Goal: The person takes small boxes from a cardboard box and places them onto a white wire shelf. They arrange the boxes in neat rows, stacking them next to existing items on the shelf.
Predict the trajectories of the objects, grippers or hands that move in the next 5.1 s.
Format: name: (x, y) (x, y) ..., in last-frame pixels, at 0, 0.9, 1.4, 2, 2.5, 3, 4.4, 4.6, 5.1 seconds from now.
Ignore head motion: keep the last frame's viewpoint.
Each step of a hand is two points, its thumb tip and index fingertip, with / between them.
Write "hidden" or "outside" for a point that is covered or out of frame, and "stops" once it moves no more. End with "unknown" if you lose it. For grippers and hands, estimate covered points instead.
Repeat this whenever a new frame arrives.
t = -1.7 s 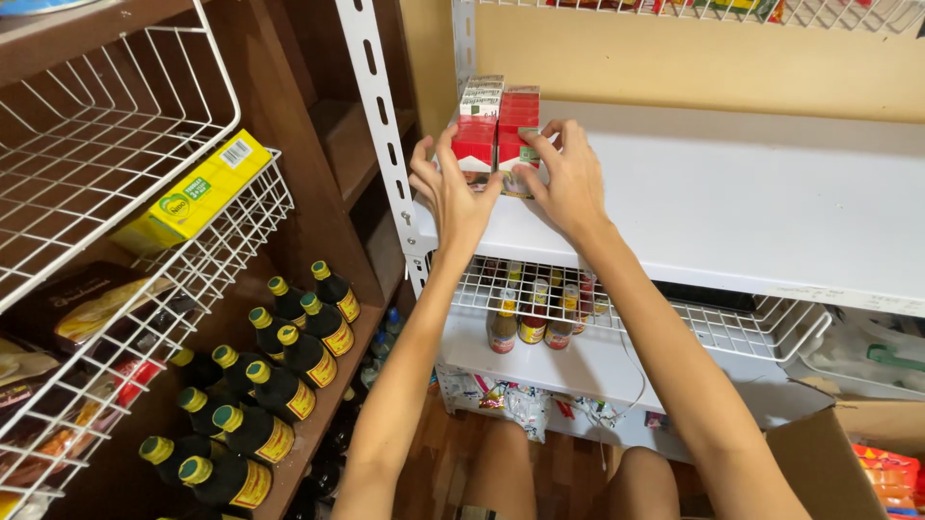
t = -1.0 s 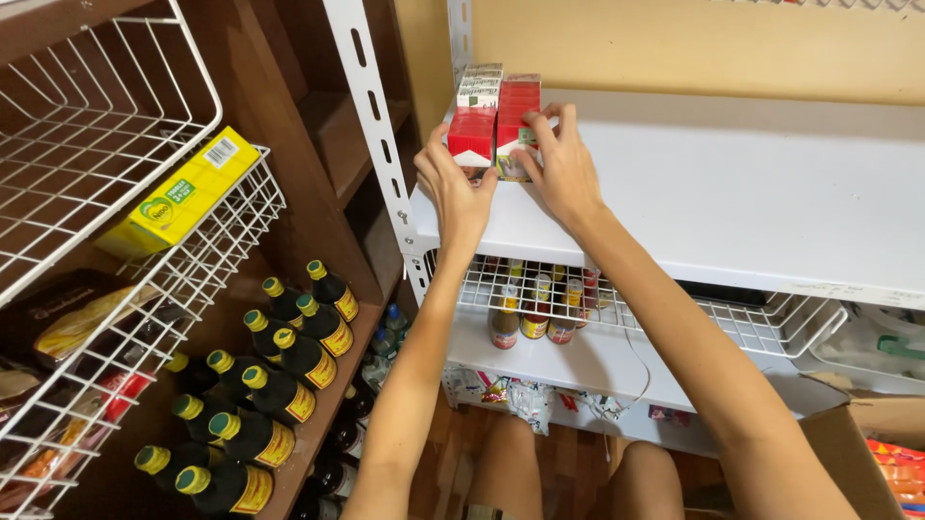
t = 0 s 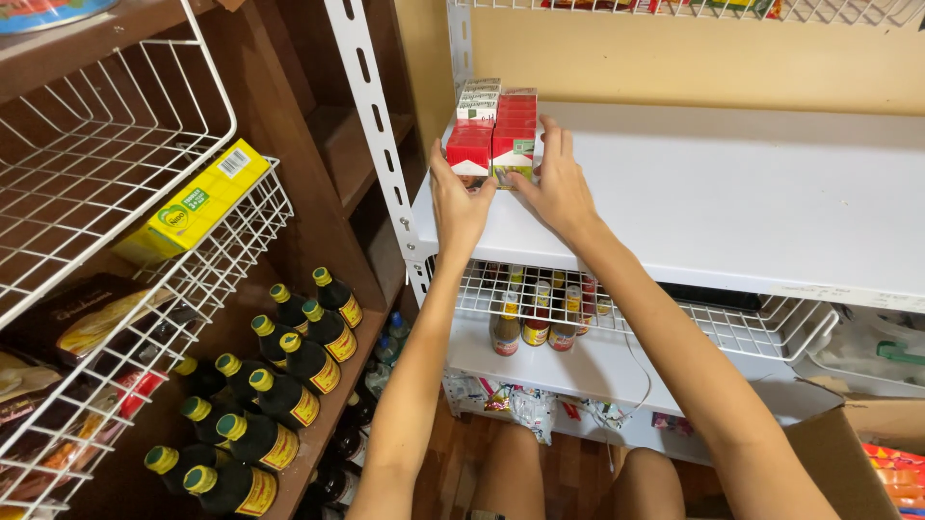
red and white cigarette pack: (468, 166) (471, 161) (471, 159) (440, 155) stops
left hand: (492, 178)/(437, 139) (492, 175)/(462, 145) (500, 170)/(439, 134) (706, 221)/(695, 212) outside outside outside outside outside
right hand: (507, 178)/(542, 118) (513, 176)/(534, 142) (507, 174)/(545, 130) (719, 304)/(727, 278) outside outside unknown

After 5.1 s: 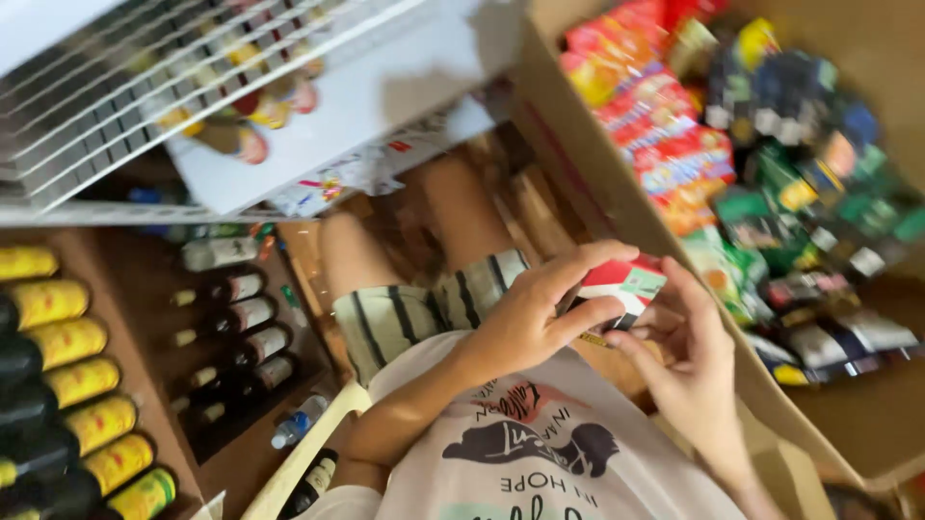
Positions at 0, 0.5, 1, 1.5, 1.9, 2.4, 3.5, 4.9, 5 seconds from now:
red and white cigarette pack with green stamp: (613, 299) (363, 276) outside outside outside outside outside outside outside
left hand: (617, 307)/(625, 246) (364, 292)/(350, 235) (107, 168)/outside outside outside outside outside outside outside
right hand: (615, 340)/(664, 261) (413, 294)/(402, 223) (172, 139)/(64, 15) outside outside outside outside outside outside

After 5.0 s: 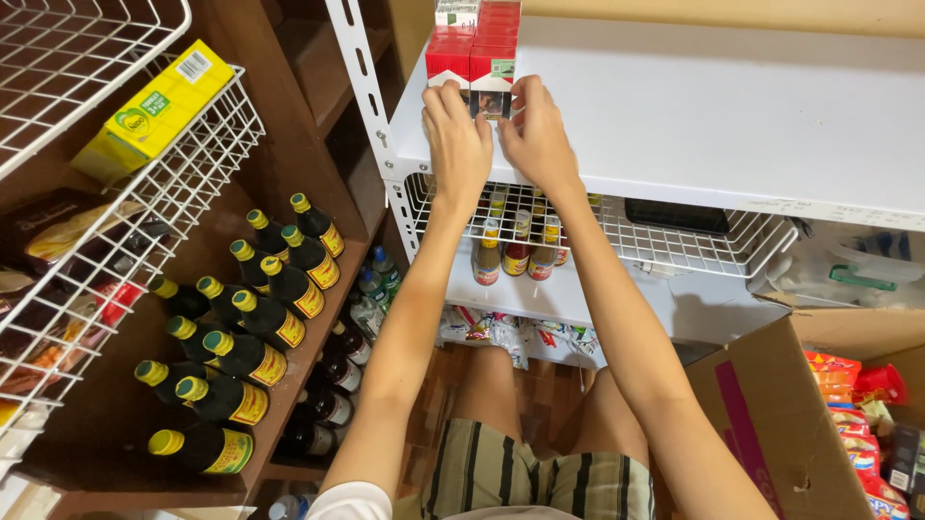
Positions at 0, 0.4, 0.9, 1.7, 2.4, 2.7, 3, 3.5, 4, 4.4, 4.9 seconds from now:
left hand: (481, 117)/(461, 89) (483, 115)/(453, 80) (483, 117)/(466, 92) (550, 154)/(557, 145) outside outside outside outside outside outside outside
right hand: (501, 120)/(518, 91) (502, 119)/(499, 102) (503, 121)/(496, 104) (563, 167)/(568, 162) outside outside outside outside outside outside outside

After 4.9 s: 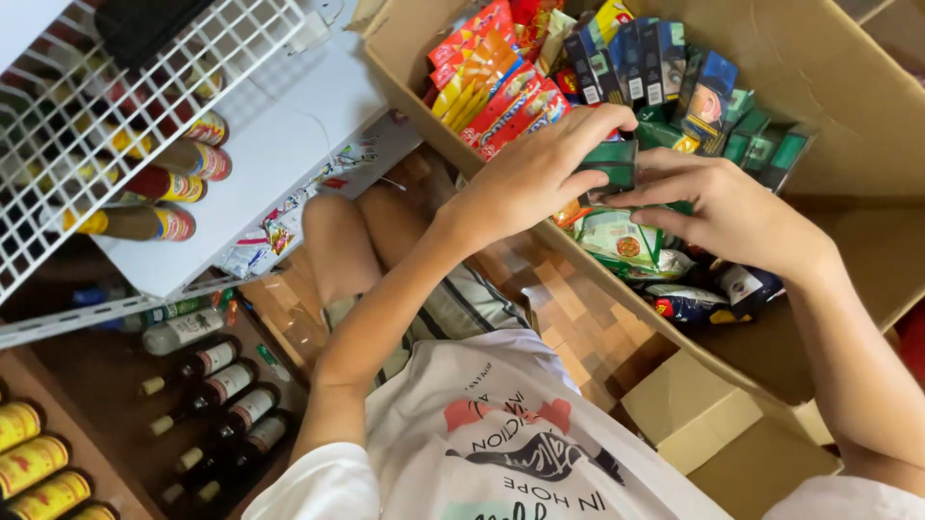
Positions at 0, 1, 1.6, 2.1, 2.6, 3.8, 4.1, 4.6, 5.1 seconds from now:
green and black cigarette pack: (608, 168) (51, 396) hidden hidden hidden outside outside outside outside
left hand: (601, 181)/(623, 121) (130, 348)/(63, 291) unknown
right hand: (640, 229)/(613, 206) (267, 299)/(184, 228) unknown

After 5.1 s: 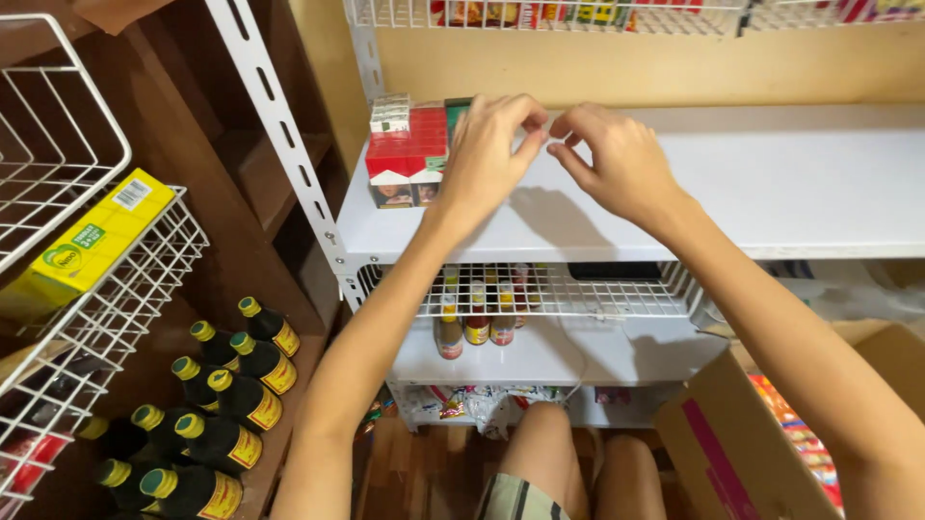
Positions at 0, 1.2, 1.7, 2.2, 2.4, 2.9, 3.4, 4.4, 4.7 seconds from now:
left hand: (544, 139)/(539, 127) outside outside outside outside outside outside outside outside
right hand: (555, 150)/(564, 138) outside outside outside outside outside outside outside outside

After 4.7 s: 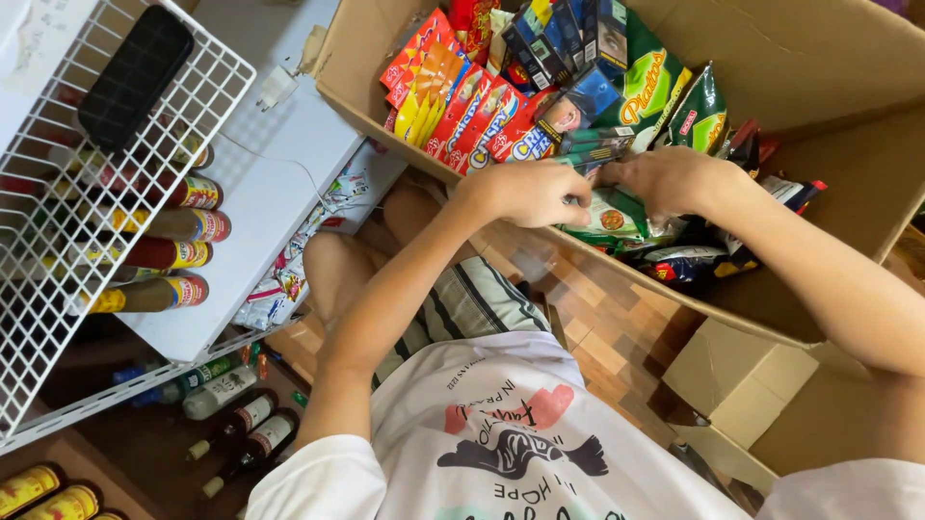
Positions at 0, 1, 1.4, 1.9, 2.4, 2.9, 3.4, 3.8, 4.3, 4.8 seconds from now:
green and black cigarette pack with stamp: (598, 181) (363, 226) (67, 385) outside outside outside outside outside outside outside
left hand: (584, 224)/(582, 210) (343, 233)/(309, 161) (19, 416)/outside outside outside outside outside outside outside outside
right hand: (656, 224)/(601, 180) (397, 244)/(343, 153) (117, 362)/(4, 300) outside outside outside outside outside outside outside

